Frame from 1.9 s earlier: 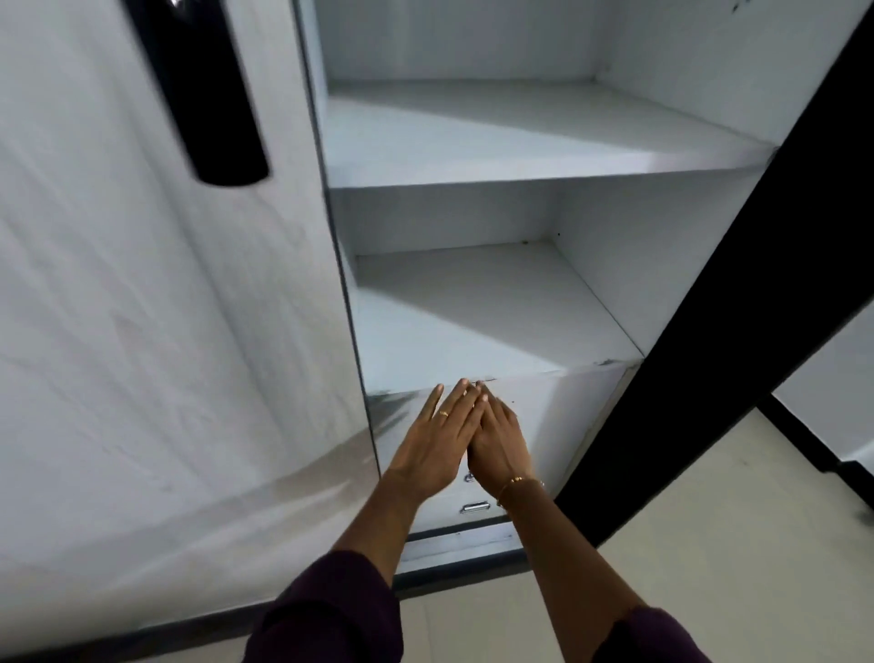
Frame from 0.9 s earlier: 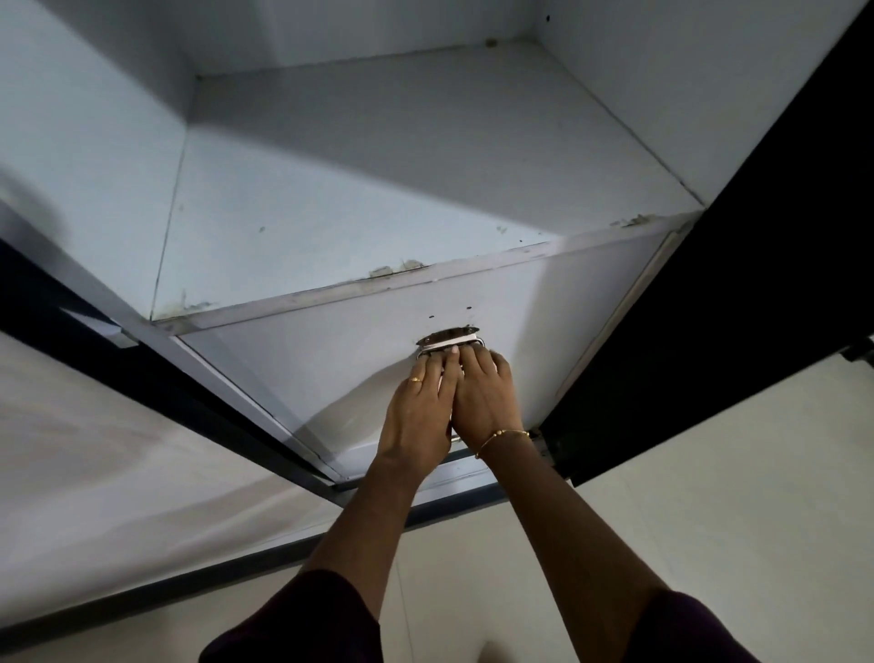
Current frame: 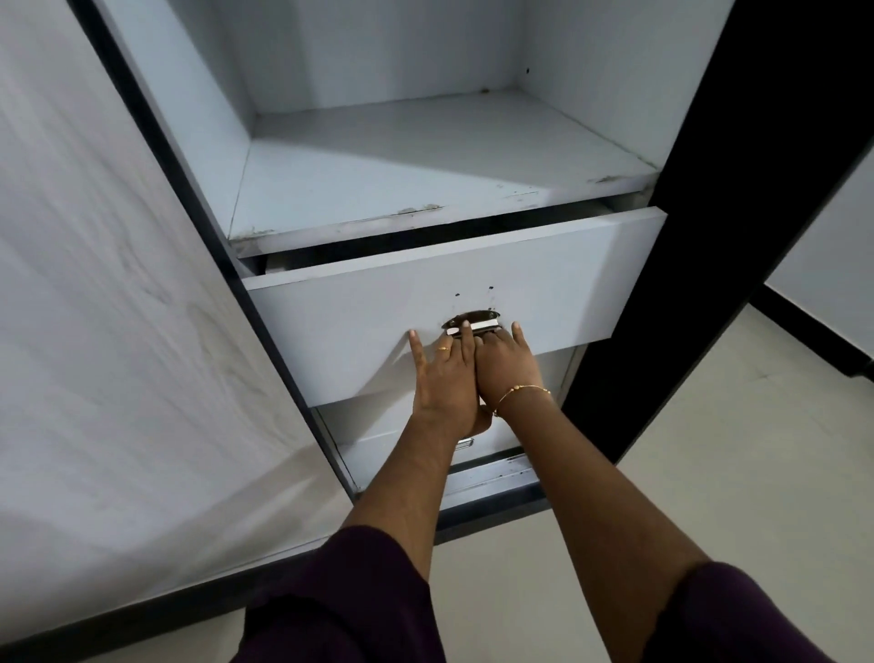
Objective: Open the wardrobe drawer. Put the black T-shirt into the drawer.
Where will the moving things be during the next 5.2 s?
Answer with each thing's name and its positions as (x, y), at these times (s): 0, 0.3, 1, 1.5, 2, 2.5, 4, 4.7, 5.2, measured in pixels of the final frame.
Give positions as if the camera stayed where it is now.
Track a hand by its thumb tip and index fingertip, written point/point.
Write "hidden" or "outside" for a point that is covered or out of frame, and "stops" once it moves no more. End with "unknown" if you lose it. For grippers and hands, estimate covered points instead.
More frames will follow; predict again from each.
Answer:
white drawer with metal handle: (468, 312) (473, 310) (468, 311) (468, 311) (472, 315) (481, 336) (570, 643) outside outside
pale wood-grain sliding door: (137, 369) (137, 369) (137, 369) (65, 345) (58, 352) (6, 332) stops
left hand: (490, 395)/(464, 315) (490, 396)/(466, 315) (322, 450)/(321, 413) (312, 451)/(310, 422) (307, 452)/(300, 429) (386, 399)/(408, 335) (496, 602)/(489, 523) (760, 629)/(739, 561) unknown
right hand: (474, 350)/(464, 316) (473, 350)/(464, 314) (462, 355)/(474, 351) (463, 355)/(475, 352) (468, 359)/(476, 351) (492, 435)/(493, 417) (562, 561)/(569, 475) (741, 591)/(767, 541) unknown

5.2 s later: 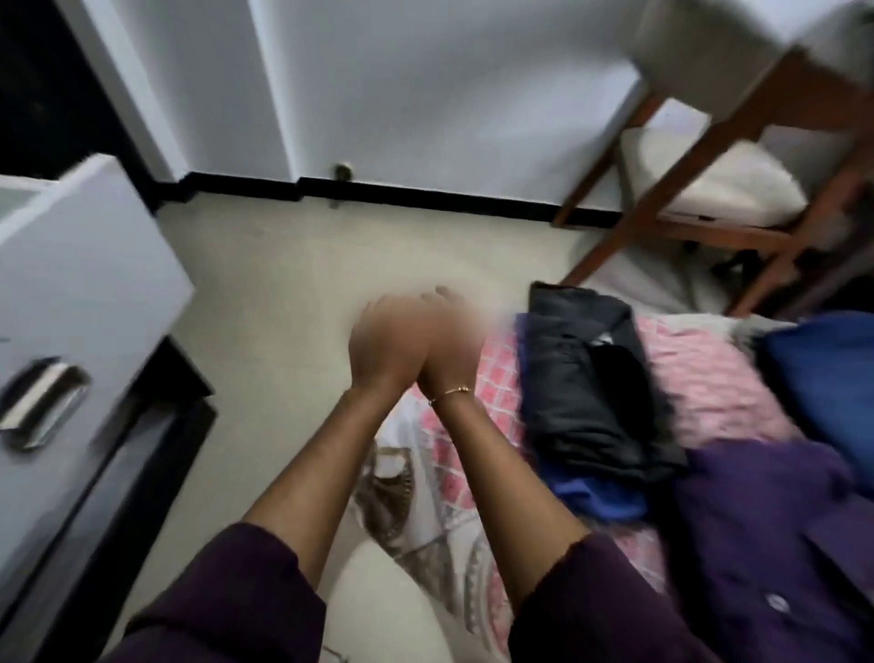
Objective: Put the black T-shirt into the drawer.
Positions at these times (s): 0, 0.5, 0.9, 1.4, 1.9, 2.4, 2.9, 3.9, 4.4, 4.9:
folded black T-shirt with blue garment: (594, 390) (594, 390) (586, 383) (586, 390) (590, 356) (391, 231) outside outside outside outside
left hand: (429, 313)/(423, 319) (562, 362)/(544, 371) (555, 354)/(543, 368) (587, 346)/(569, 367) (603, 318)/(574, 313) (348, 176)/(365, 186) outside outside unknown
right hand: (428, 326)/(428, 313) (615, 377)/(633, 362) (608, 371)/(646, 376) (597, 370)/(625, 395) (596, 335)/(607, 354) (404, 156)/(430, 188) outside/(72, 81) outside unknown

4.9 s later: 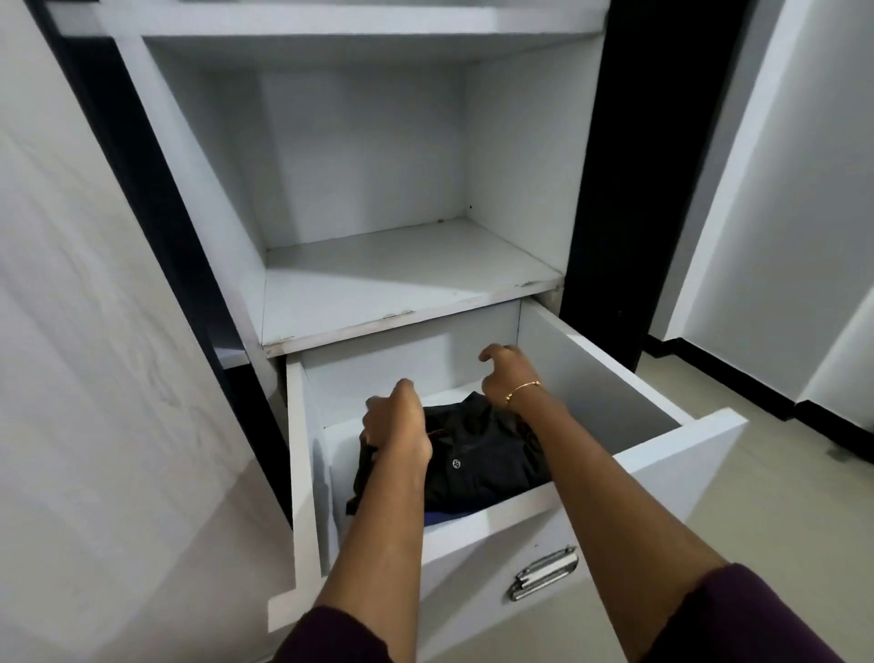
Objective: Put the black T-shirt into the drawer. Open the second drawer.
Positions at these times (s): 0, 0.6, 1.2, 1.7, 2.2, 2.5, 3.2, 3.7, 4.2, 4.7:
white drawer with metal handle: (519, 540) (529, 522) (511, 500) (478, 444) (444, 387) (435, 371) (429, 365) (425, 371) stops
left hand: (407, 384)/(392, 396) (451, 641)/(432, 546) (428, 633)/(397, 518) (398, 532)/(380, 439) (362, 470)/(351, 372) (367, 412)/(344, 350) (371, 417)/(336, 339) (390, 446)/(365, 378) (428, 550)/(424, 490) (437, 508)/(440, 463)
right hand: (498, 378)/(485, 352) (474, 579)/(472, 512) (474, 546)/(476, 475) (430, 464)/(430, 392) (404, 393)/(399, 340) (399, 379)/(388, 325) (394, 375)/(386, 324) (458, 423)/(441, 366) (469, 524)/(452, 472) (442, 496)/(434, 461)

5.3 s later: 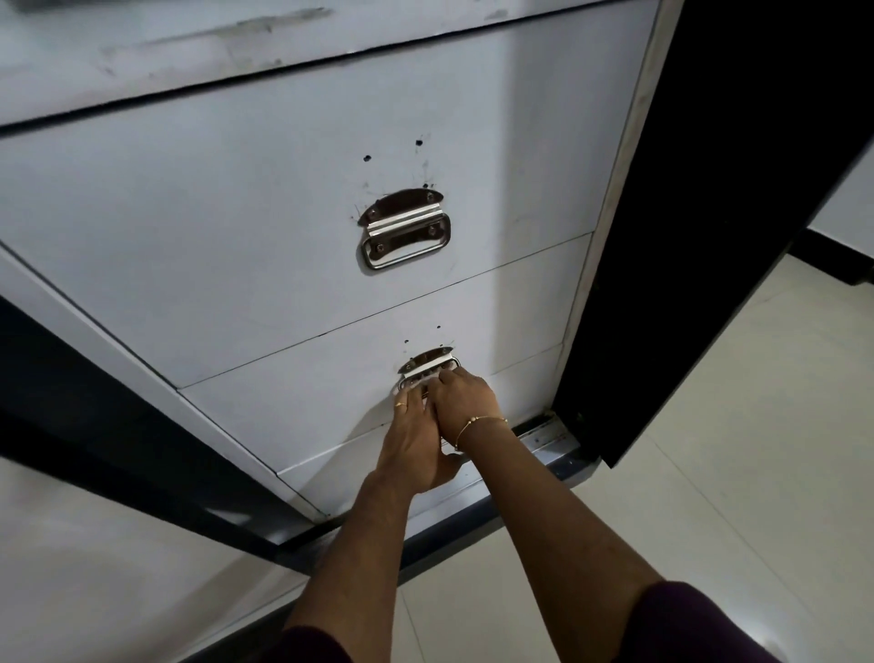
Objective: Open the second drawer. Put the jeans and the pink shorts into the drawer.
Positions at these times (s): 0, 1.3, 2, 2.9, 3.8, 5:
white drawer with metal handle: (421, 358) outside outside outside hidden hidden
left hand: (472, 441)/(449, 377) outside/(550, 553) outside/(489, 544) outside outside unknown
right hand: (432, 390)/(430, 383) (608, 622)/(591, 502) outside/(539, 530) outside/(612, 650) outside unknown

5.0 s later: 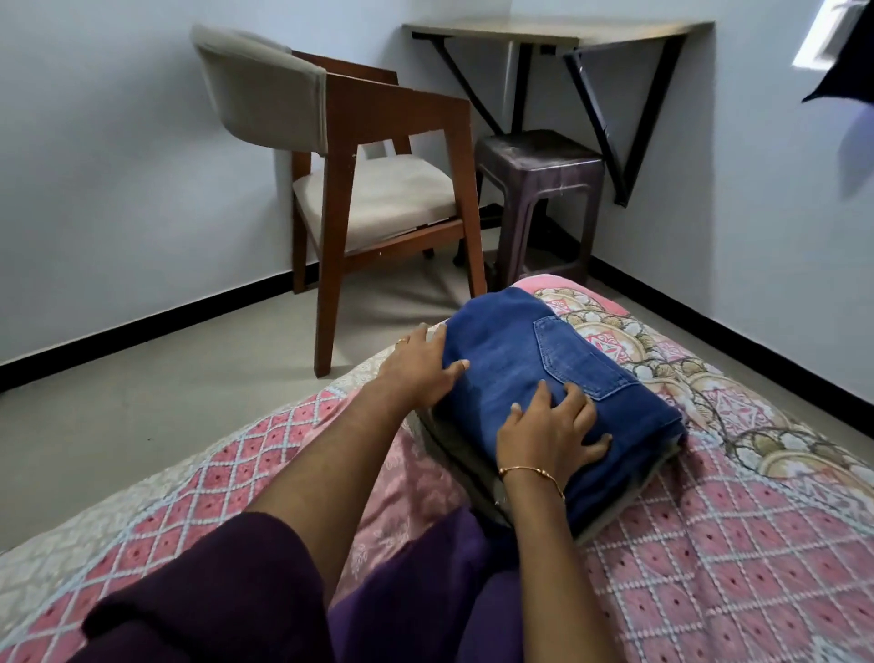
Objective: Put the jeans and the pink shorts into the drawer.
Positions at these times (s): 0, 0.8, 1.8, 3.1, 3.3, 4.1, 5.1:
folded blue jeans with khaki garment: (546, 396) (532, 397) (529, 383) hidden hidden hidden hidden
left hand: (464, 357)/(442, 320) (472, 369)/(440, 375) (470, 347)/(446, 337) unknown
right hand: (525, 406)/(543, 383) (548, 411)/(664, 450) (551, 398)/(631, 437) outside unknown

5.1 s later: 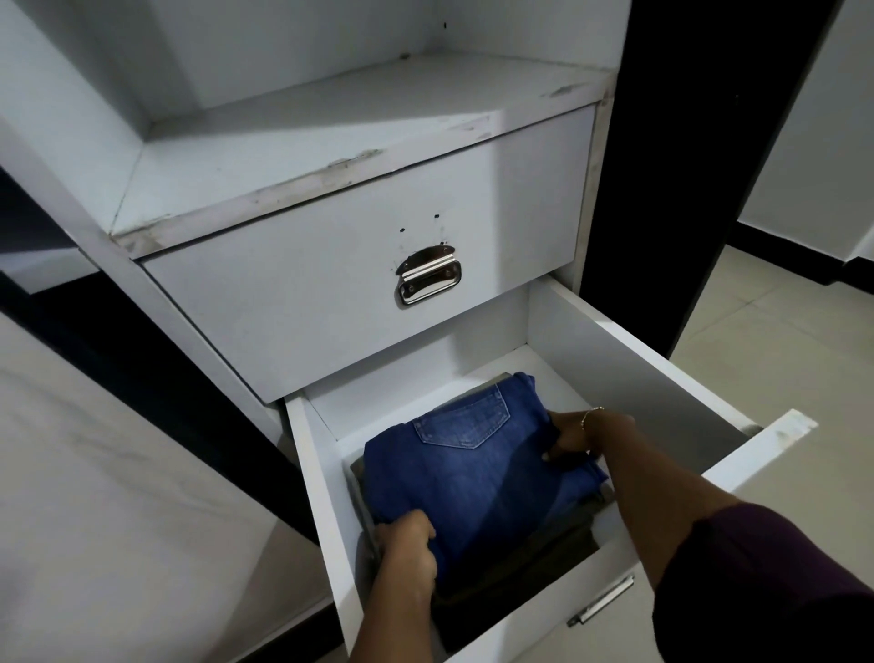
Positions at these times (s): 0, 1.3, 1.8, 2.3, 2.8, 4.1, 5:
folded blue jeans with khaki garment: (478, 478) (474, 552) stops
pink patterned shorts: hidden hidden hidden hidden hidden (426, 442) (452, 493)
left hand: (431, 535)/(420, 524) outside unknown

